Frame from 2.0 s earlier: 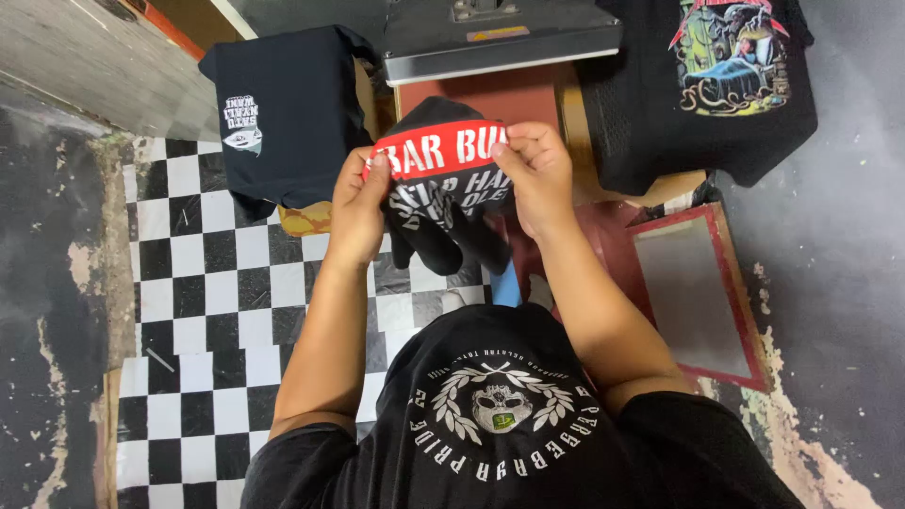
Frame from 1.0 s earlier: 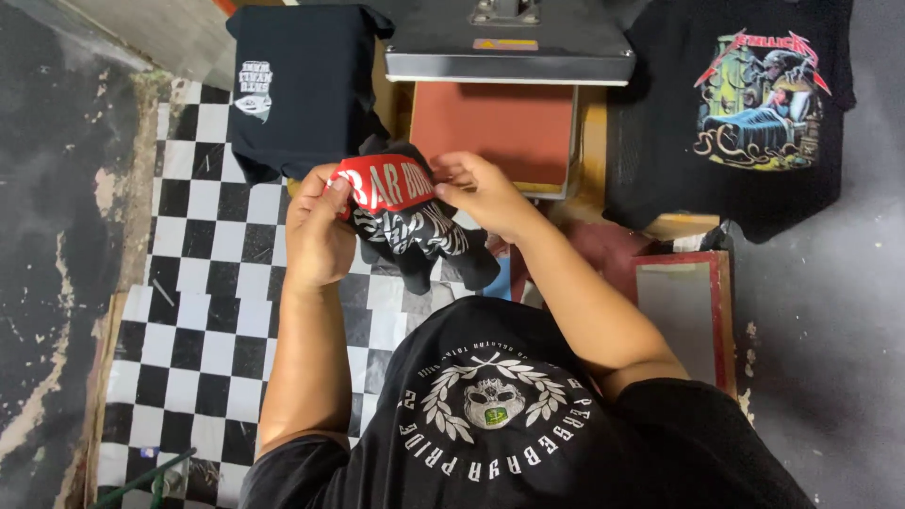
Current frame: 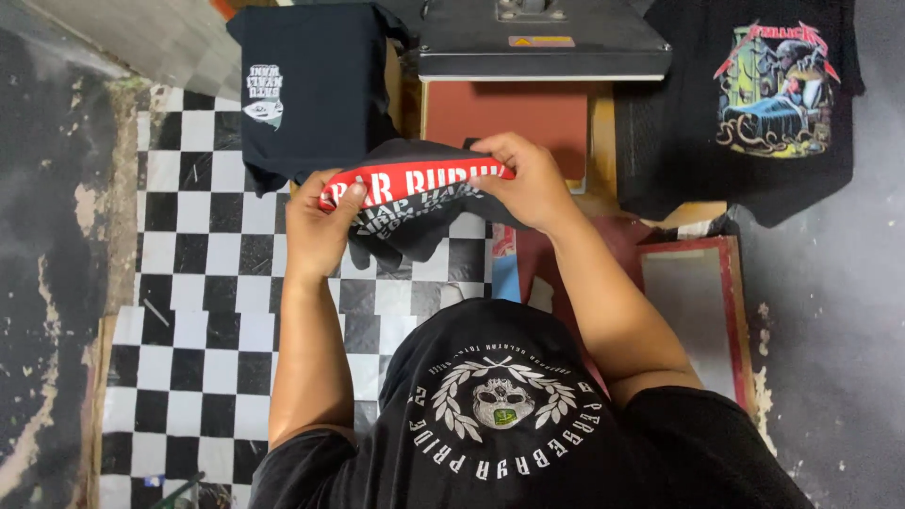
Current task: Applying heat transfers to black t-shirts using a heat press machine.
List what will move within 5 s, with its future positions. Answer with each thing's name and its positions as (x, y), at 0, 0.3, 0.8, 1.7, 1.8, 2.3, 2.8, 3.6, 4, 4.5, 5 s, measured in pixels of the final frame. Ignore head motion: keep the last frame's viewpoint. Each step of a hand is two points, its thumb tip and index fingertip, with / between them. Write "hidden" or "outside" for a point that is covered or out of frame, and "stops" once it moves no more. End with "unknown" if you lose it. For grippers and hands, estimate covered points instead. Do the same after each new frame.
black t-shirt with red and white lettering: (416, 201) (400, 194) (426, 203) (501, 241) (501, 246) (508, 233) (501, 239) (485, 244) (481, 219) (485, 232) (505, 245)
left hand: (360, 188)/(354, 177) (342, 165)/(334, 166) (392, 212)/(390, 174) (508, 222)/(492, 213) (512, 225)/(498, 214) (497, 232)/(476, 226) (491, 225)/(488, 213) (475, 207)/(472, 204) (445, 173)/(442, 174) (454, 192)/(446, 191) (490, 209)/(486, 205)
right hand: (474, 180)/(479, 155) (457, 178)/(472, 161) (458, 178)/(478, 153) (521, 230)/(514, 170) (516, 228)/(510, 209) (525, 212)/(542, 199) (516, 207)/(517, 196) (500, 210)/(497, 210) (521, 184)/(518, 186) (516, 196)/(513, 195) (513, 203)/(508, 198)

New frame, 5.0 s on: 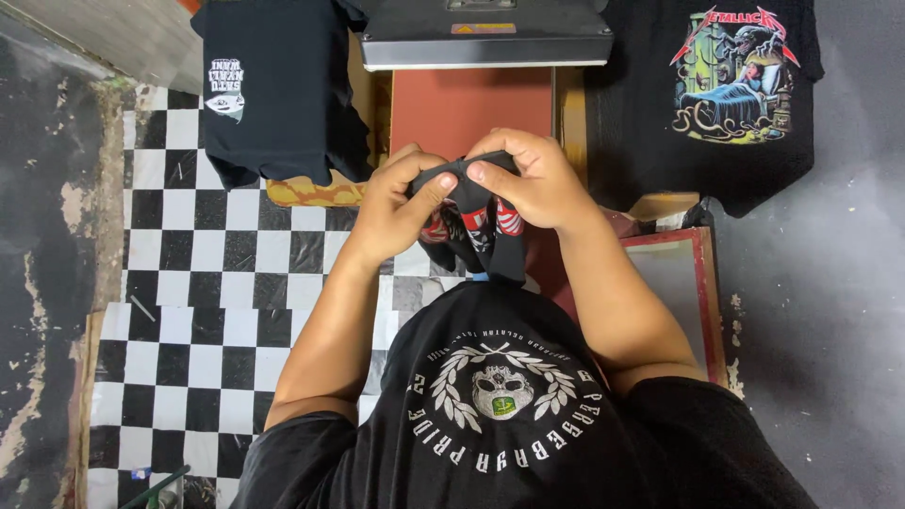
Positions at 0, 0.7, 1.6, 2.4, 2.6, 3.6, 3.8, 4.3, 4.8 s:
black t-shirt with red and white lettering: (470, 215) (437, 203) (471, 220) (473, 212) (452, 194) (456, 219) (464, 210) (475, 217) (482, 180)
left hand: (452, 179)/(449, 177) (421, 164)/(417, 160) (446, 177)/(450, 151) (438, 163)/(434, 163) (352, 119)/(365, 132) (452, 163)/(455, 154) (434, 152)/(429, 164) (446, 162)/(447, 164) (404, 127)/(405, 143)
right hand: (474, 172)/(470, 168) (473, 174)/(477, 171) (467, 181)/(471, 184) (471, 177)/(477, 177) (491, 170)/(495, 173) (461, 174)/(467, 177) (475, 173)/(479, 170) (471, 169)/(473, 167) (544, 140)/(552, 146)

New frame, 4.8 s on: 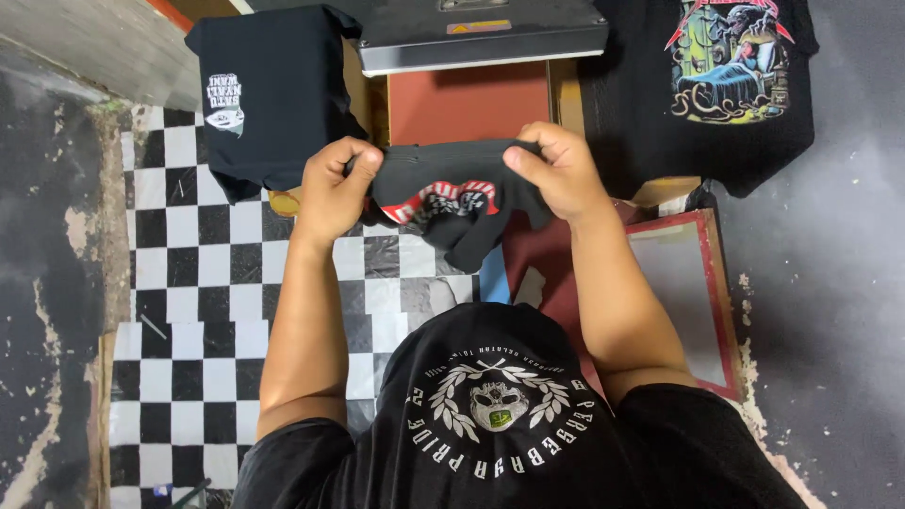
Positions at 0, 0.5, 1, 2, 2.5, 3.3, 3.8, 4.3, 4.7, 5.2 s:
black t-shirt with red and white lettering: (450, 198) (472, 170) (481, 193) (463, 185) (451, 193) (465, 194) (471, 209) (463, 201) (469, 170) (475, 140)
left hand: (370, 147)/(373, 163) (431, 151)/(441, 152) (450, 192)/(424, 145) (401, 193)/(384, 173) (388, 189)/(371, 183) (352, 156)/(345, 149) (352, 182)/(346, 184) (357, 201)/(354, 202) (360, 128)/(358, 130) (423, 157)/(392, 132)
right hand: (509, 156)/(517, 162) (530, 131)/(544, 113) (497, 172)/(488, 159) (530, 115)/(536, 109) (536, 132)/(542, 123) (574, 139)/(582, 133) (575, 178)/(577, 167) (575, 195)/(581, 185) (572, 128)/(570, 125) (532, 150)/(547, 130)

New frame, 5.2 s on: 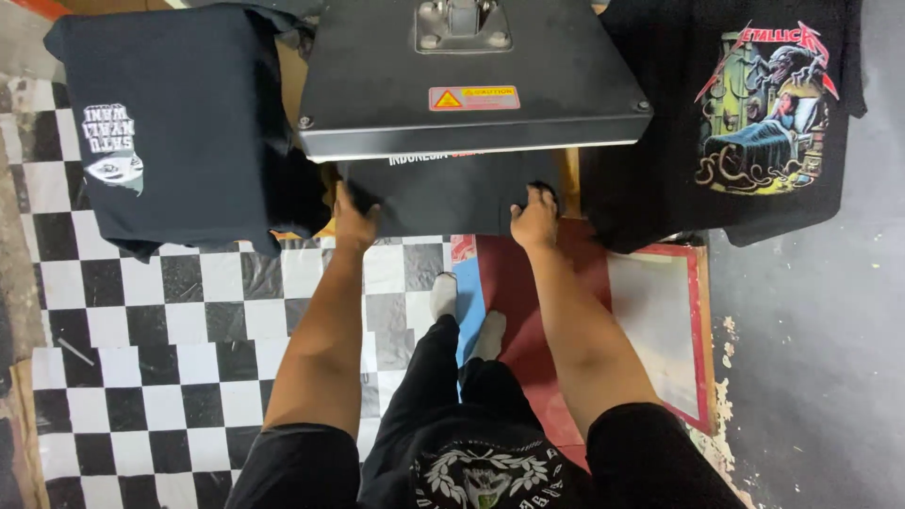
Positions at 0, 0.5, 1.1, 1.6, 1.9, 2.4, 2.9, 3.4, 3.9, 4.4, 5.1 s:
black t-shirt with red and white lettering: (441, 189) (450, 187) (454, 189) (456, 202) (442, 203) (435, 216) (454, 237) (459, 218) (461, 192) (456, 184) (450, 181)
left hand: (378, 206)/(336, 177) (374, 201)/(352, 199) (378, 241)/(367, 244) (366, 253)/(367, 262) (359, 268)/(355, 263) (320, 274)/(324, 272) (361, 259)/(368, 252) (340, 205)/(325, 170) (397, 217)/(367, 203) (386, 237)/(366, 232) (357, 250)/(348, 253)
right hand: (508, 208)/(527, 182) (519, 209)/(554, 209) (534, 243)/(540, 242) (574, 248)/(584, 242) (521, 248)/(530, 249) (563, 260)/(569, 257) (533, 258)/(531, 245) (565, 198)/(572, 163) (529, 221)/(540, 213) (550, 250)/(557, 241) (542, 251)/(554, 249)

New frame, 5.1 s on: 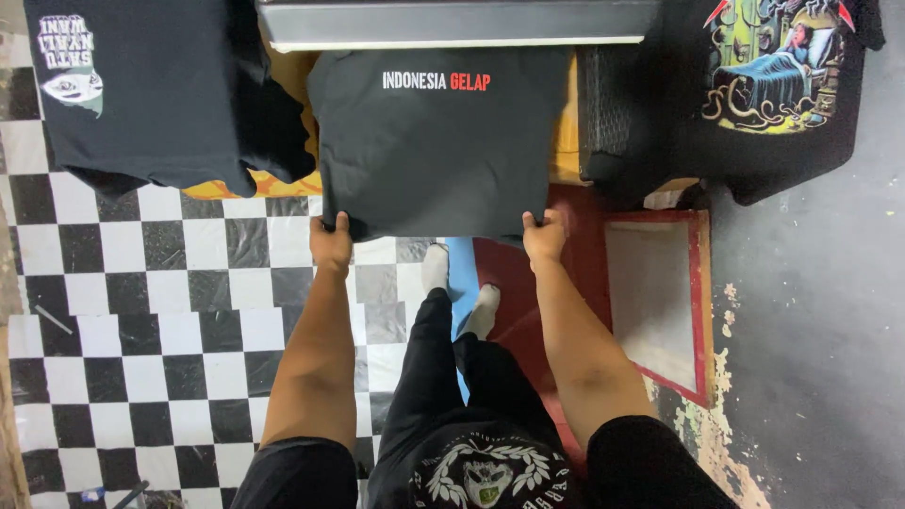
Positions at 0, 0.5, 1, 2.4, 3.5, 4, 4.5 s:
black t-shirt with red and white lettering: (436, 144) (435, 167) (433, 183) (448, 136) (438, 114) (443, 130) (449, 128)
left hand: (346, 212)/(337, 216) (345, 209)/(351, 208) (343, 220)/(349, 216) (380, 166)/(358, 147) (360, 191)/(357, 196) (358, 158)/(354, 164) (354, 173)/(325, 149)
right hand: (524, 213)/(536, 212) (521, 202)/(530, 200) (522, 200)/(519, 198) (523, 164)/(552, 146) (526, 181)/(533, 182) (531, 158)/(537, 161) (547, 174)/(564, 147)

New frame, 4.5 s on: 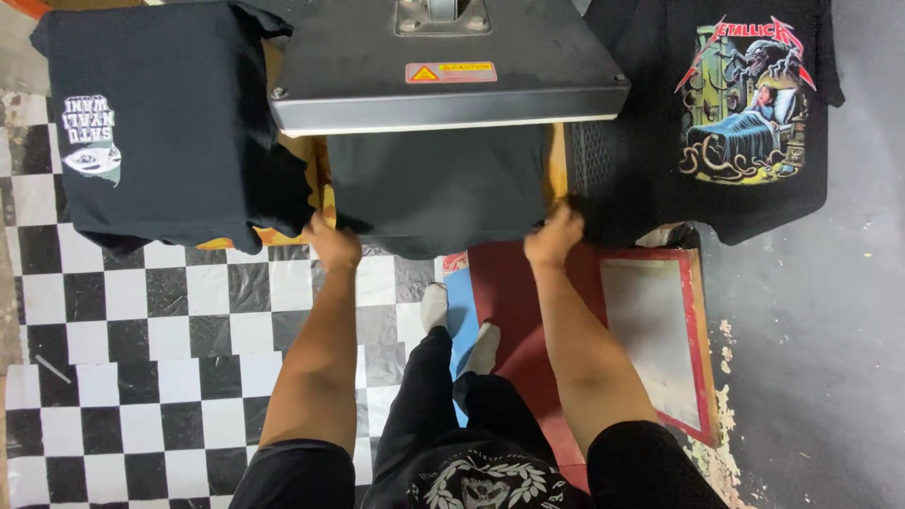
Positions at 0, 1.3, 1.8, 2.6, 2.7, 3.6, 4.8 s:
black t-shirt with red and white lettering: (438, 184) (450, 212) stops
heat press lid with lever handle: (448, 59) (448, 59) (448, 59) (439, 6) (437, 8) (438, 37) (433, 104)
left hand: (347, 226)/(319, 204) (499, 317)/(491, 276) (532, 30)/outside unknown
right hand: (534, 225)/(549, 199) (553, 282)/(570, 239) outside unknown

